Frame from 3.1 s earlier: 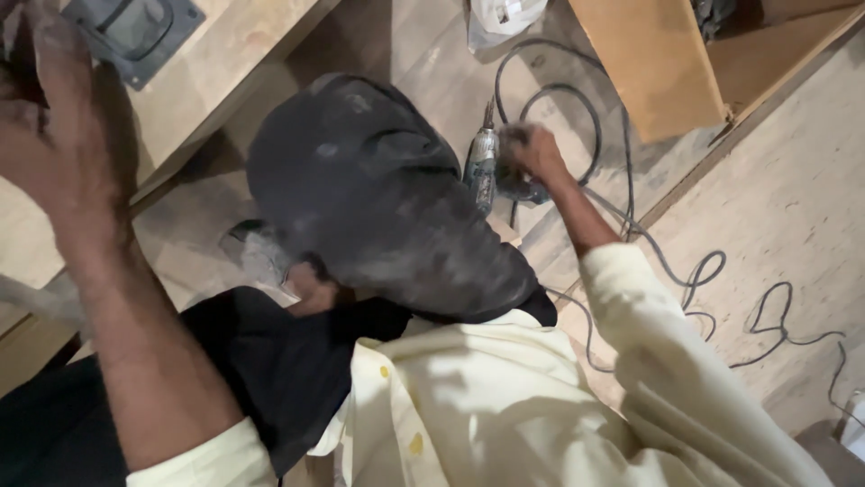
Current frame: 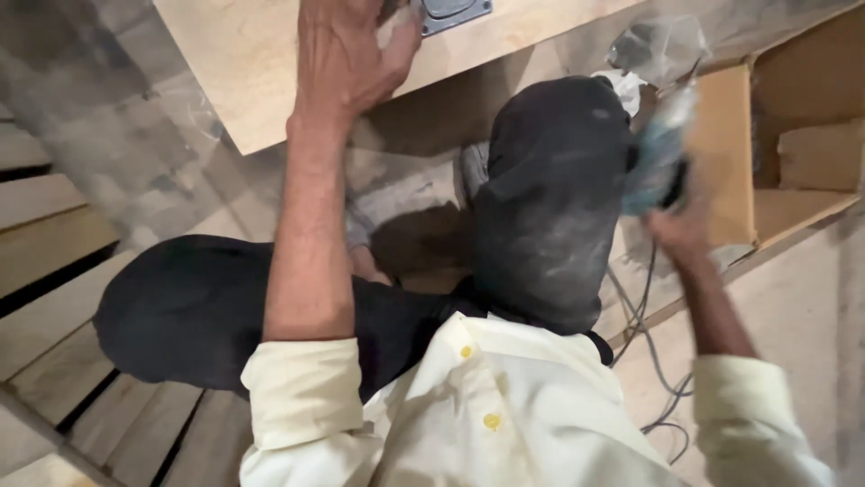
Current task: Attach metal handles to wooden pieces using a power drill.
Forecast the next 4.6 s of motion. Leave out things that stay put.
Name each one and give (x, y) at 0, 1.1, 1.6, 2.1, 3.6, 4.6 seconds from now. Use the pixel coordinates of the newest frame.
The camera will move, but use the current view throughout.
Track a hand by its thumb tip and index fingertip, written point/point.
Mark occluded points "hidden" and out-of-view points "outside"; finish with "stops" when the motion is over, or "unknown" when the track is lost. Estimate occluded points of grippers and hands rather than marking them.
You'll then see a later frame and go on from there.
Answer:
teal corded power drill: (658, 165) (559, 224) (559, 224) (559, 224) (559, 224) (550, 202)
right hand: (635, 198)/(675, 163) (577, 133)/(577, 127) (580, 128)/(583, 117) (593, 125)/(594, 128) (564, 165)/(571, 157) (560, 214)/(566, 189)

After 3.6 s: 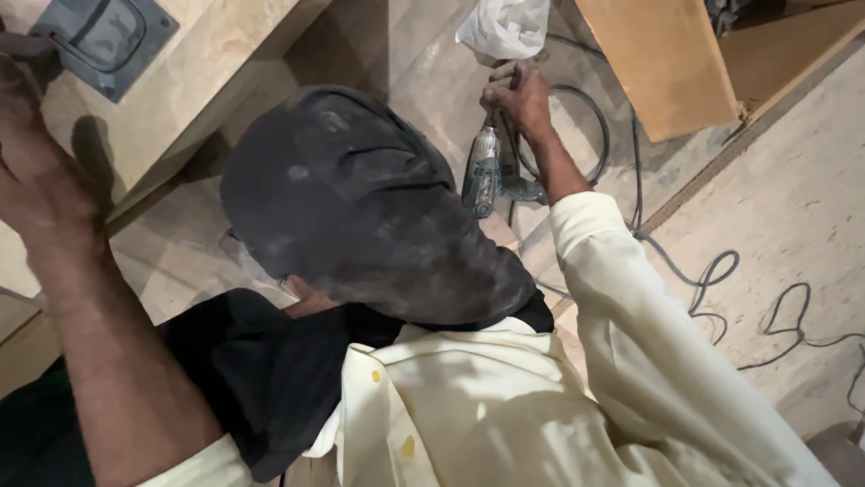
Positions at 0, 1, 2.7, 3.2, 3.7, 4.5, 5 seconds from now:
teal corded power drill: (488, 173) (476, 149) (176, 68) (407, 131) (461, 146) (461, 161) (461, 161)
left hand: (20, 106)/(56, 77) outside unknown
right hand: (489, 88)/(496, 74) (502, 151)/(500, 118) outside unknown

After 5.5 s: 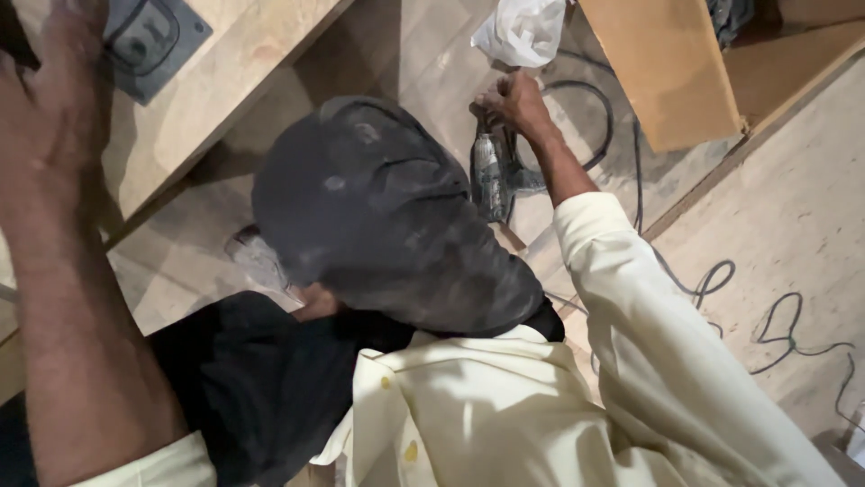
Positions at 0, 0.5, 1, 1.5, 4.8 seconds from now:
teal corded power drill: (493, 173) (493, 173) (493, 173) (493, 173) (544, 100)
left hand: (73, 12)/(64, 15) (62, 41)/(53, 40) (62, 49)/(52, 42) (50, 56)/(47, 29) outside
right hand: (480, 98)/(499, 102) (481, 96)/(478, 107) (483, 87)/(483, 97) (497, 100)/(494, 100) (529, 130)/(565, 79)

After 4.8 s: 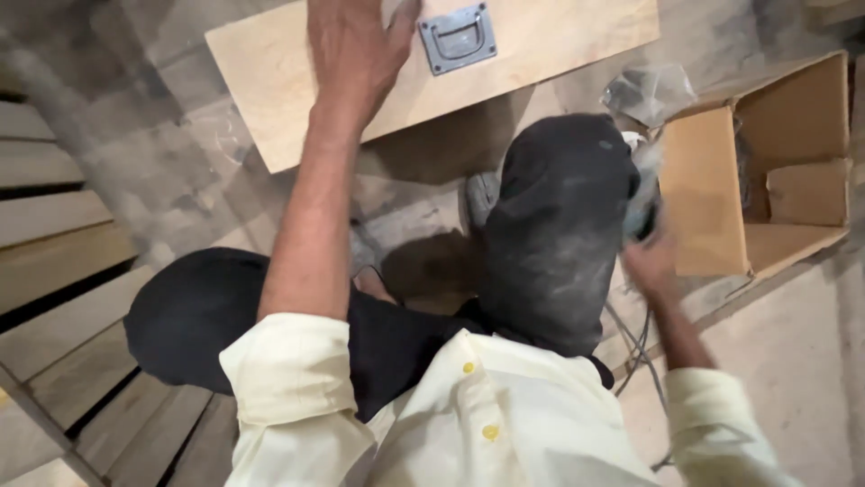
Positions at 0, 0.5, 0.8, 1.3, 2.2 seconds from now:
teal corded power drill: (643, 200) (551, 294) stops
pale wooden drawer with fitted handle: (432, 61) (393, 70) (540, 48) outside outside
left hand: (412, 7)/outside (219, 125)/(214, 128) (358, 99)/(359, 110) outside outside
right hand: (613, 222)/(648, 195) (566, 184)/(582, 153) (607, 183)/(629, 155) (613, 283)/(613, 268) (630, 187)/(626, 175)

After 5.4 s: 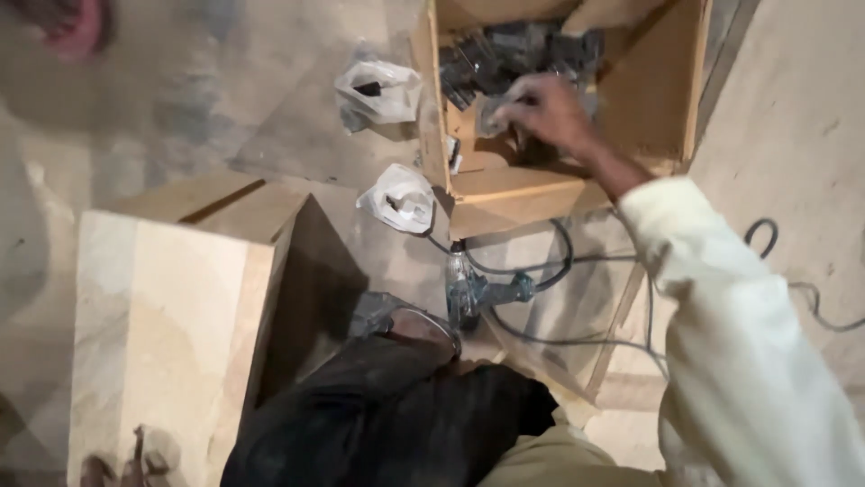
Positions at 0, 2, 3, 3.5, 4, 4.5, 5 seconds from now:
dark metal recessed handle: (497, 116) outside outside stops
white plastic screw bag: (399, 199) (399, 199) (337, 246) (365, 271) (387, 279) (375, 271) (380, 269)
right hand: (504, 119)/(505, 110) (57, 426)/(104, 406) (356, 238)/(360, 232) (374, 256)/(363, 253) (398, 257)/(381, 267) (409, 266)/(401, 255) (411, 276)/(407, 269)

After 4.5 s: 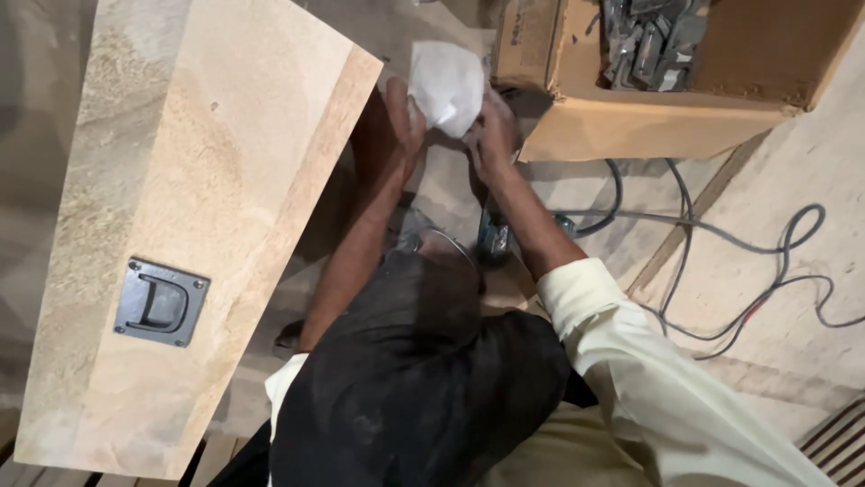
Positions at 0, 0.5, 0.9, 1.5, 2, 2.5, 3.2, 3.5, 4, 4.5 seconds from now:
white plastic screw bag: (446, 85) (453, 85) (458, 83) (455, 91) (449, 110) (454, 138) (441, 140) (441, 135) (430, 122) (457, 147)
open cardboard box of handles: (662, 65) (662, 65) (662, 65) (662, 65) (662, 65) (662, 65) (662, 65) (662, 65) (671, 87) (707, 97)
left hand: (417, 110)/(399, 85) (432, 96)/(419, 94) (462, 108)/(424, 96) (460, 131)/(438, 128) (449, 194)/(444, 172) (380, 201)/(367, 176) (416, 170)/(419, 147) (413, 164)/(416, 139) (388, 123)/(382, 104) (436, 144)/(430, 128)
right hand: (475, 97)/(466, 79) (471, 109)/(464, 100) (481, 109)/(472, 102) (477, 112)/(467, 102) (488, 115)/(450, 98) (458, 119)/(451, 107) (488, 144)/(467, 129) (465, 142)/(456, 135) (603, 94)/(582, 77) (533, 106)/(538, 70)

